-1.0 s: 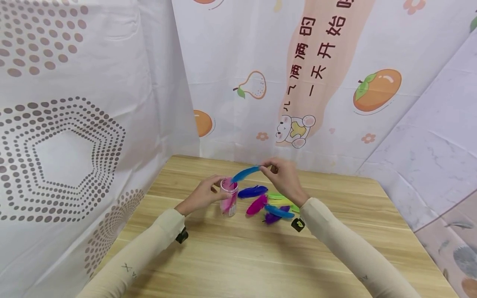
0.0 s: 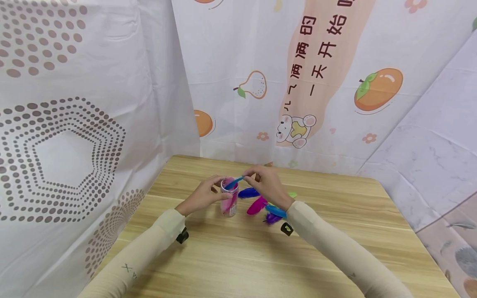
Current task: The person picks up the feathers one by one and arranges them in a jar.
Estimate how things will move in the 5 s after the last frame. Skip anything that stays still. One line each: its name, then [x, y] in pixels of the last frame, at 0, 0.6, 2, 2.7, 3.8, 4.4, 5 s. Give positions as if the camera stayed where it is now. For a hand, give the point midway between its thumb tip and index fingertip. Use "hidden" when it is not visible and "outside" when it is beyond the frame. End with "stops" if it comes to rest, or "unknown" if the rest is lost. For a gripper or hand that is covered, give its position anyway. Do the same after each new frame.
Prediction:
light blue feather: [233, 184] [229, 187] [228, 202] stops
right hand: [241, 179] [231, 184] [261, 189] [284, 206] [292, 219] [291, 221] [294, 217]

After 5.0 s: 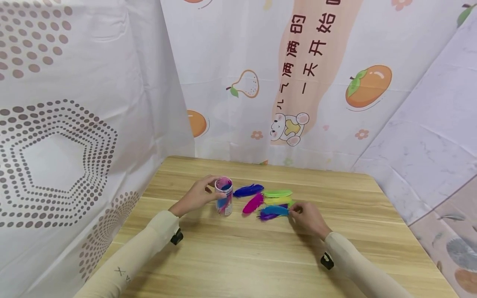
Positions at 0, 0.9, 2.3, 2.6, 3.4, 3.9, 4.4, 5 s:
light blue feather: [275, 210] [276, 205] [274, 196] [273, 193] [270, 187] [265, 183] [261, 180] [254, 175]
right hand: [289, 215] [289, 207] [287, 195] [286, 192] [284, 186] [279, 182] [274, 178] [268, 174]

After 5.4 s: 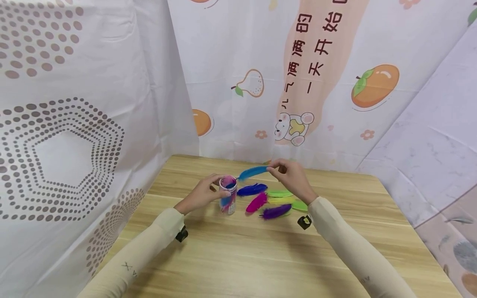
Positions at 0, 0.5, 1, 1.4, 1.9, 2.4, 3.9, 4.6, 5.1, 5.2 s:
light blue feather: [253, 171] [245, 172] [237, 175] [233, 177] [228, 186] [227, 192] [227, 196] stops
right hand: [266, 170] [259, 169] [250, 168] [243, 171] [232, 179] [227, 183] [280, 187] [298, 198] [308, 203] [308, 204]

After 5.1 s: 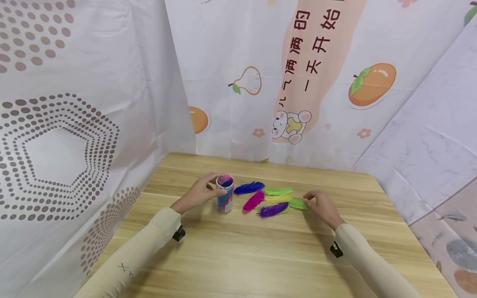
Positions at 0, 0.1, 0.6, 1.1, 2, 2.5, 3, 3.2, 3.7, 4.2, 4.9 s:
lime green feather: [297, 204] [297, 204] [297, 204] [297, 204] [296, 199] [293, 190] [292, 185] [292, 184] [288, 182] [284, 181] [279, 180]
right hand: [305, 201] [305, 202] [304, 207] [306, 208] [309, 201] [311, 191] [310, 186] [309, 184] [306, 182] [302, 181] [296, 178]

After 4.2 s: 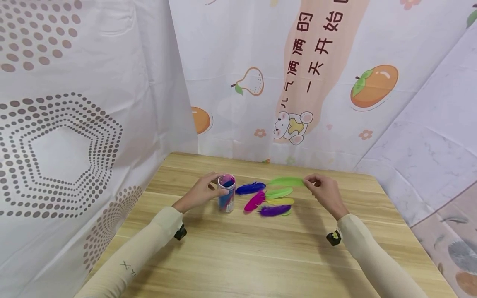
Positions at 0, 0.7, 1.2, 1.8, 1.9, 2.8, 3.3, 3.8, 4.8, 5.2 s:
lime green feather: [285, 181] [281, 180] [277, 176] [272, 173] [271, 173] [261, 168] [255, 169] [250, 169] [240, 173] [236, 175]
right hand: [303, 182] [297, 179] [293, 176] [289, 173] [289, 172] [278, 167] [271, 167] [265, 167] [255, 168] [247, 170]

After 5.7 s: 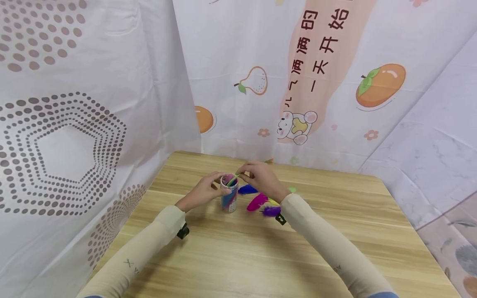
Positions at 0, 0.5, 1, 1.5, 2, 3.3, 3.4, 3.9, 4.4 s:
right hand: [236, 177] [228, 182] [226, 182] [245, 180] [268, 192] [289, 212] [289, 212] [289, 213] [293, 202]

